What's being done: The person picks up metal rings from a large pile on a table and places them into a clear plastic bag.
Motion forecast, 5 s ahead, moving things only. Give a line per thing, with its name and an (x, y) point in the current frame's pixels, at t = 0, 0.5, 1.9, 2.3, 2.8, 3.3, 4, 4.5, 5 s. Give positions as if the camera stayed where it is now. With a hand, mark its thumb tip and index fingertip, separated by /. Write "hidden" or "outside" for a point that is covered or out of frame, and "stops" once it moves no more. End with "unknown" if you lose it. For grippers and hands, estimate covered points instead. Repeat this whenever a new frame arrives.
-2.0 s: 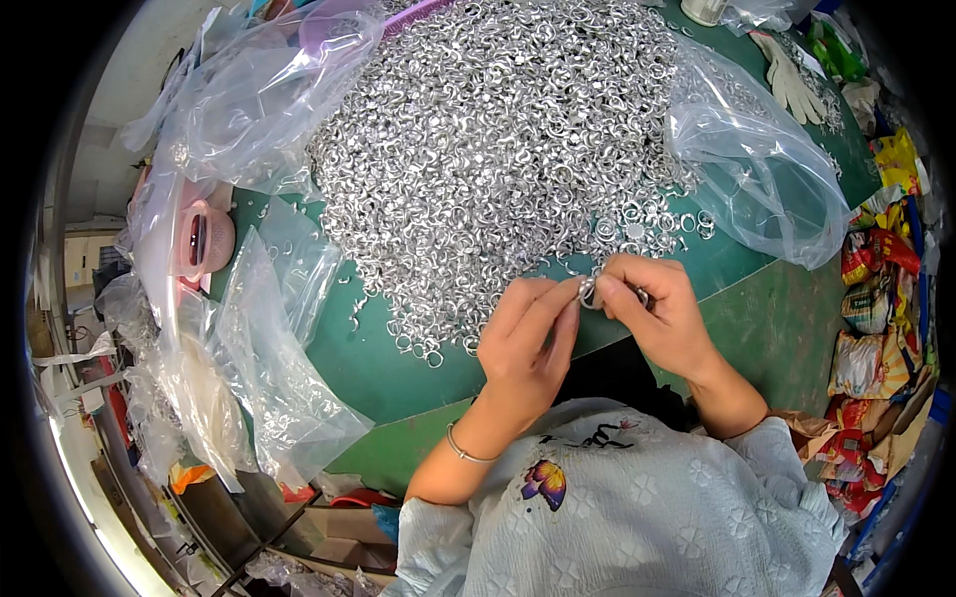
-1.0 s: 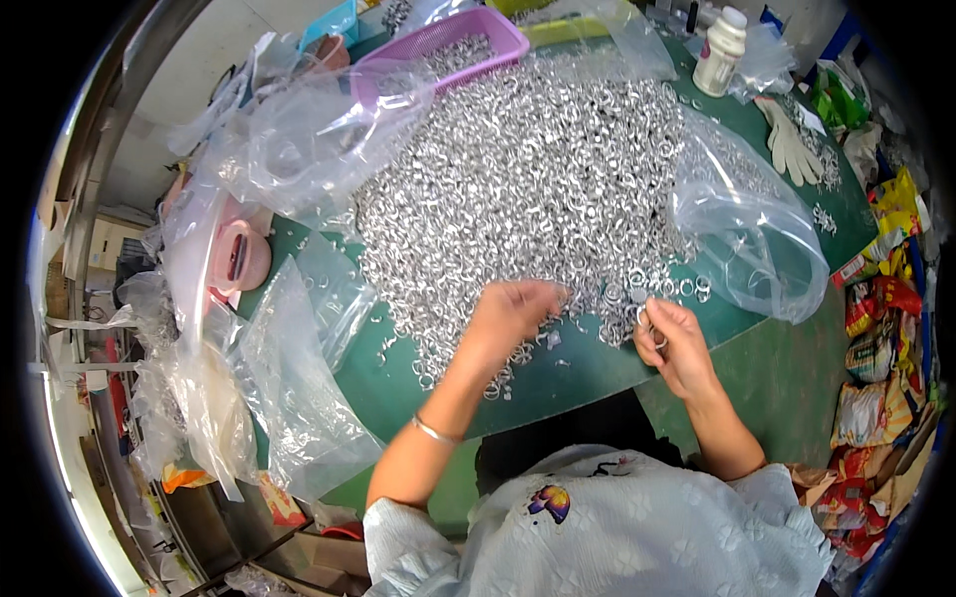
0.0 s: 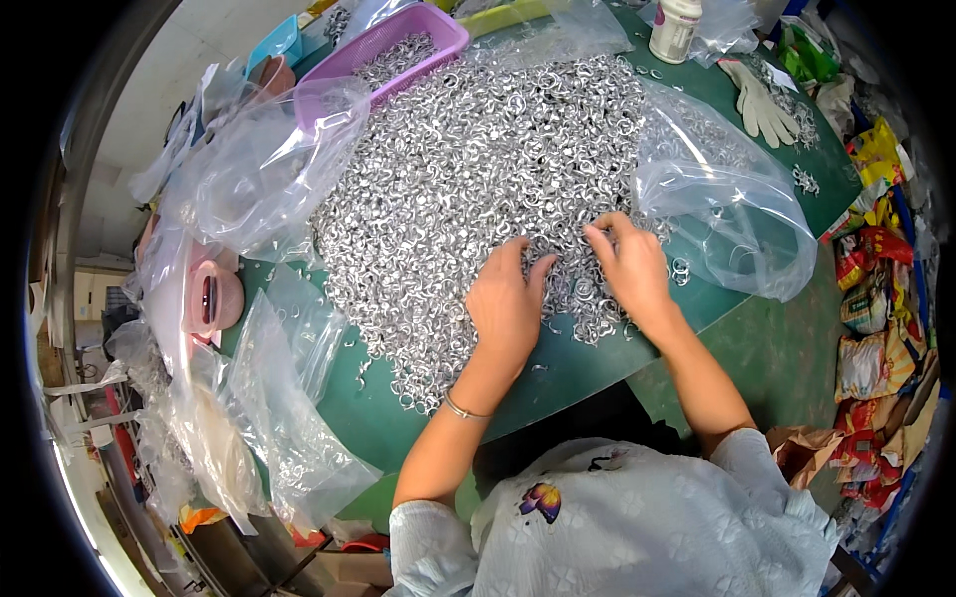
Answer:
handful of silver metal rings: hidden (490, 293) (543, 314) (544, 341) (510, 318) (508, 322) (505, 327) (509, 317) (512, 309)
left hand: (536, 253)/(525, 250) (475, 274)/(484, 287) (537, 280)/(562, 279) (541, 293)/(568, 298) (538, 293)/(541, 288) (545, 280)/(537, 277) (496, 283)/(505, 312) (559, 300)/(547, 287) (522, 292)/(519, 282)
right hand: (591, 227)/(604, 234) (625, 225)/(624, 246) (583, 273)/(587, 278) (566, 342)/(565, 323) (596, 254)/(592, 244) (592, 255)/(593, 244) (603, 248)/(597, 238) (621, 249)/(605, 250) (582, 298)/(591, 288)

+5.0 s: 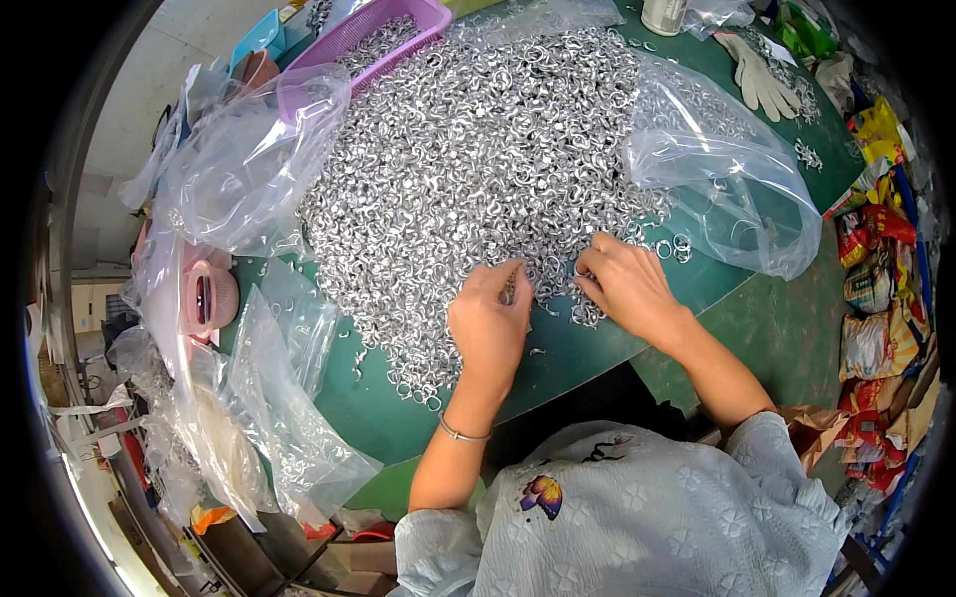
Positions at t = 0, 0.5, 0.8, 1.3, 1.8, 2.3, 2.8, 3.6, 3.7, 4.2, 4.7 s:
handful of silver metal rings: (508, 293) (524, 294) (533, 295) (502, 311) (501, 320) (497, 323) (504, 329) (485, 331) (512, 335) (520, 331) (528, 326)
left hand: (518, 275)/(514, 265) (560, 291)/(549, 276) (544, 284)/(540, 280) (538, 292)/(541, 295) (536, 300)/(544, 300) (528, 301)/(534, 298) (534, 307)/(543, 307) (523, 308)/(521, 295) (544, 315)/(545, 306) (403, 78)/(417, 79) (531, 286)/(553, 290)
right hand: (580, 279)/(589, 269) (619, 239)/(620, 245) (611, 241)/(609, 248) (559, 278)/(558, 280) (595, 250)/(575, 269) (592, 278)/(568, 286) (584, 292)/(563, 299) (576, 294)/(561, 306) (572, 297)/(560, 307) (593, 266)/(576, 283) (586, 233)/(593, 225)

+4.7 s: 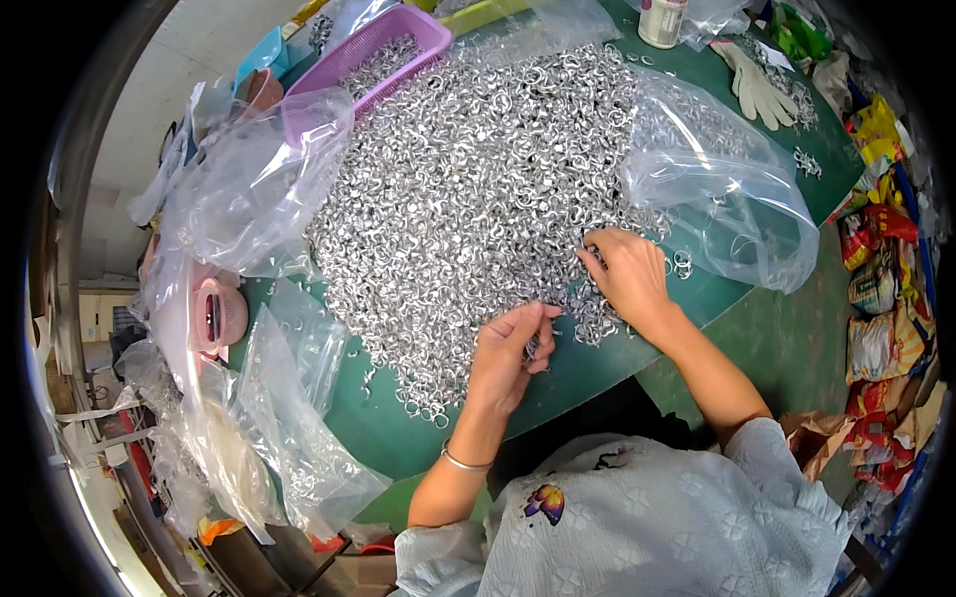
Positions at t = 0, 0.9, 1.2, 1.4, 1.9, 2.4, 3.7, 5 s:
handful of silver metal rings: (532, 345) (562, 339) (571, 337) (543, 336) (532, 334) (555, 356) (552, 335) (566, 391)
silver metal ring: hidden hidden hidden hidden (567, 222) (597, 262) (587, 305) hidden
left hand: (534, 306)/(556, 310) (562, 313)/(591, 315) (558, 301)/(583, 292) (535, 289)/(555, 303) (527, 284)/(553, 291) (563, 307)/(579, 296) (579, 316)/(586, 315) (574, 358)/(585, 345)
right hand: (588, 252)/(594, 244) (568, 363)/(568, 349) (582, 290)/(573, 277) (562, 197)/(555, 175) (576, 220)/(574, 217) (610, 256)/(606, 249) (601, 306)/(597, 296) (612, 267)/(614, 261)

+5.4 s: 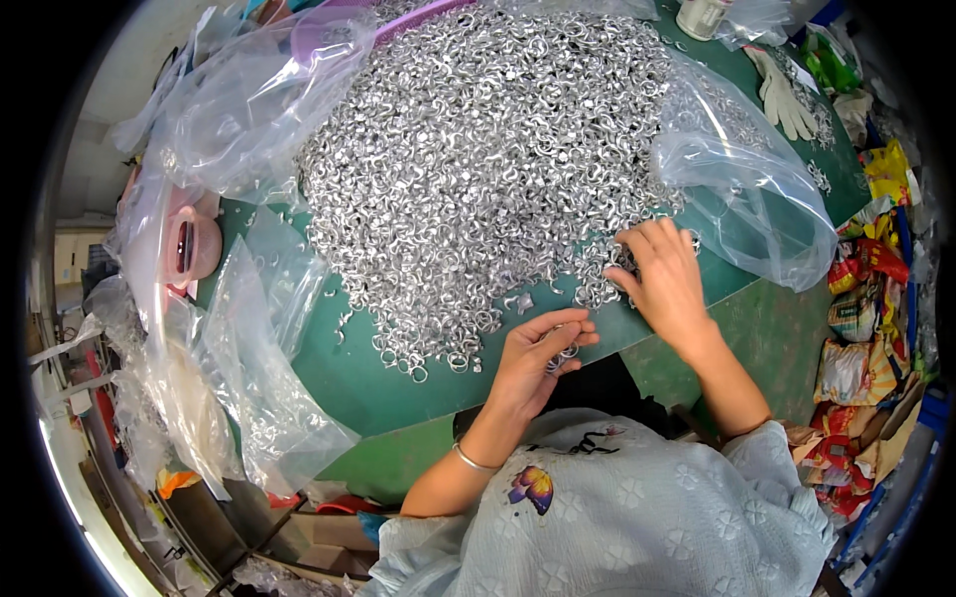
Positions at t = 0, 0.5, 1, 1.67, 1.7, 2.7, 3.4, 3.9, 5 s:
handful of silver metal rings: (562, 357) (562, 359) (555, 359) (516, 351) (516, 352) (514, 294) (512, 294) (544, 295) hidden
left hand: (574, 323)/(583, 310) (578, 330)/(586, 309) (559, 319)/(575, 304) (519, 310)/(539, 310) (522, 312)/(542, 311) (522, 280)/(517, 276) (544, 280)/(542, 282) (572, 283)/(568, 276) (548, 304)/(548, 300)
right hand: (622, 256)/(624, 245) (638, 231)/(634, 224) (591, 288)/(586, 282) (586, 237)/(588, 234) (588, 236)/(589, 234) (603, 245)/(605, 244) (564, 269)/(553, 266) (574, 266)/(569, 265) (551, 300)/(557, 295)

